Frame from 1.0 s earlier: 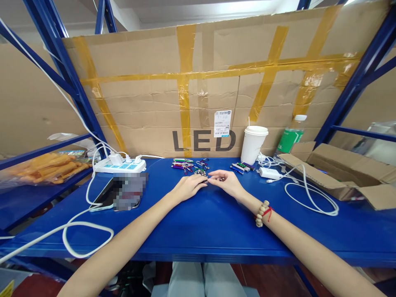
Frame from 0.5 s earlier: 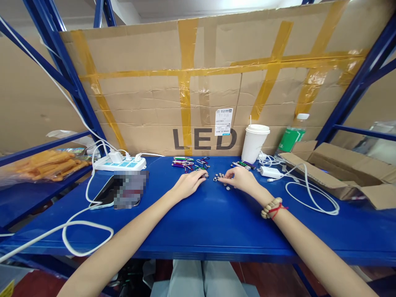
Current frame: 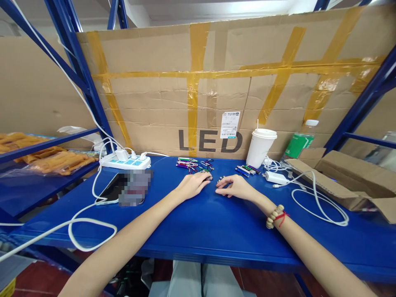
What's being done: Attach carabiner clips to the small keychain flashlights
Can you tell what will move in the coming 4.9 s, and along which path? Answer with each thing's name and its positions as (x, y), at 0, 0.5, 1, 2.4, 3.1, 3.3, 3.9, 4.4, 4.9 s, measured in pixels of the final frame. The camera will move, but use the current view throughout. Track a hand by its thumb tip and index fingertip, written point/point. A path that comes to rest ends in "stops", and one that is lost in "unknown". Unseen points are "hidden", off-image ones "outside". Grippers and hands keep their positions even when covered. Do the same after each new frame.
right hand: (216, 192)/(216, 188) (217, 189)/(217, 187) (221, 187)/(223, 182) (219, 187)/(221, 182) (218, 181)/(221, 179) (219, 179)/(221, 177) (219, 175)/(216, 172) (216, 178)/(211, 174) (217, 178)/(211, 175)

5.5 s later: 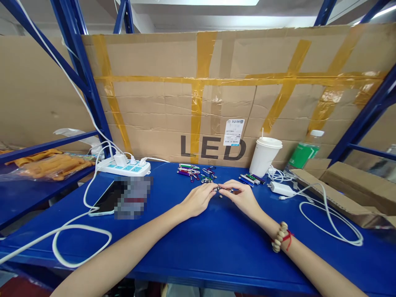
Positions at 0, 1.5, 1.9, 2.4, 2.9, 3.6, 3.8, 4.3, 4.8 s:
small metal flashlight cap with key ring: (218, 189) (220, 194) (219, 197) (219, 193) (220, 193) (218, 195) (218, 194) (220, 197) hidden
left hand: (215, 193)/(219, 188) (217, 198)/(217, 198) (217, 199)/(219, 197) (217, 197)/(219, 193) (217, 195)/(219, 192) (215, 196)/(215, 194) (215, 196)/(215, 194) (214, 195)/(214, 191) (213, 194)/(214, 190)
right hand: (221, 191)/(218, 187) (222, 198)/(221, 198) (220, 200)/(225, 202) (219, 196)/(225, 198) (220, 195)/(225, 199) (218, 194)/(220, 195) (218, 195)/(220, 194) (221, 201)/(220, 197) (219, 203)/(218, 202)

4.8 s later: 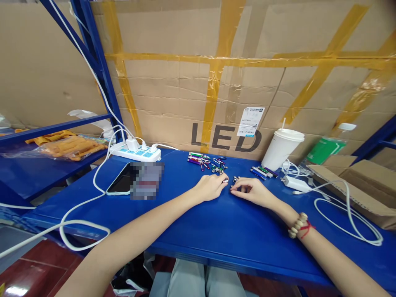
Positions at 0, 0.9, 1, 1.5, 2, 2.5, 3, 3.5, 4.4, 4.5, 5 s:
dark metal carabiner clip: hidden (222, 159) (220, 162) (224, 167) (225, 173) (225, 173) (224, 173) (224, 172) (226, 176) stops
left hand: (226, 183)/(227, 180) (218, 171)/(219, 168) (218, 171)/(219, 168) (221, 171)/(223, 168) (222, 177)/(224, 175) (221, 175)/(224, 173) (222, 174)/(223, 174) (222, 174)/(225, 172) (223, 179)/(224, 178) stops
right hand: (232, 192)/(230, 191) (224, 162)/(223, 159) (222, 163)/(221, 161) (226, 169)/(224, 165) (226, 178)/(227, 177) (225, 179)/(228, 178) (223, 177)/(227, 177) (224, 175)/(230, 176) (227, 180)/(230, 180) (227, 182)/(231, 181) (225, 179)/(228, 180)

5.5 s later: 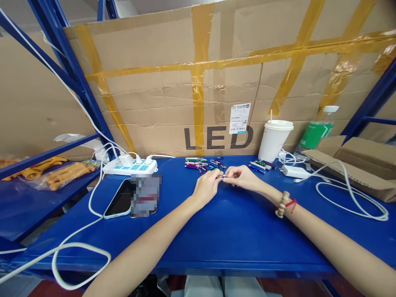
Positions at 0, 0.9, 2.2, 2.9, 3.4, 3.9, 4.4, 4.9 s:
dark metal carabiner clip: hidden hidden hidden (220, 172) (226, 175) stops
left hand: (221, 179)/(221, 179) (219, 176)/(217, 171) (220, 175)/(218, 171) (221, 177)/(221, 171) (223, 179)/(225, 180) (223, 182)/(224, 182) (223, 182)/(224, 183) (223, 181)/(225, 178)
right hand: (222, 185)/(228, 183) (223, 184)/(220, 181) (227, 166)/(227, 163) (223, 173)/(220, 169) (227, 182)/(225, 178) (227, 185)/(230, 184) (225, 182)/(230, 183) (224, 182)/(230, 182)

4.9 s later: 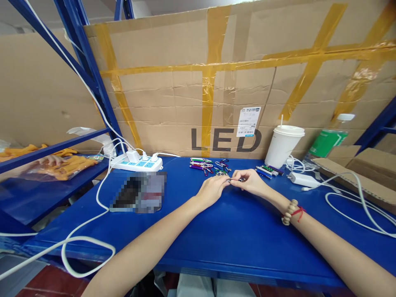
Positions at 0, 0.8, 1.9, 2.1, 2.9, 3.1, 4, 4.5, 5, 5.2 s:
right hand: (230, 184)/(235, 185) (229, 185)/(233, 185) (227, 178)/(226, 175) (228, 180)/(228, 178) (229, 184)/(231, 184) stops

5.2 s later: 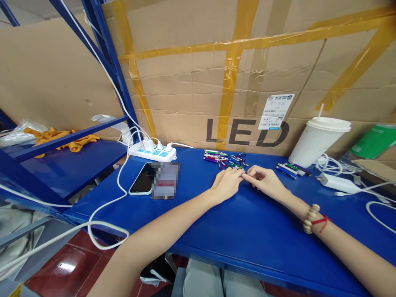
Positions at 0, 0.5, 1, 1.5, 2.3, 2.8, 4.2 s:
dark metal carabiner clip: (247, 175) (288, 188) (288, 188) (288, 188) hidden hidden hidden
right hand: (242, 180)/(249, 180) (244, 175)/(247, 179) (245, 172)/(247, 178) (244, 173)/(247, 172) (249, 174)/(248, 173) (249, 179)/(252, 179) (246, 180)/(250, 177)

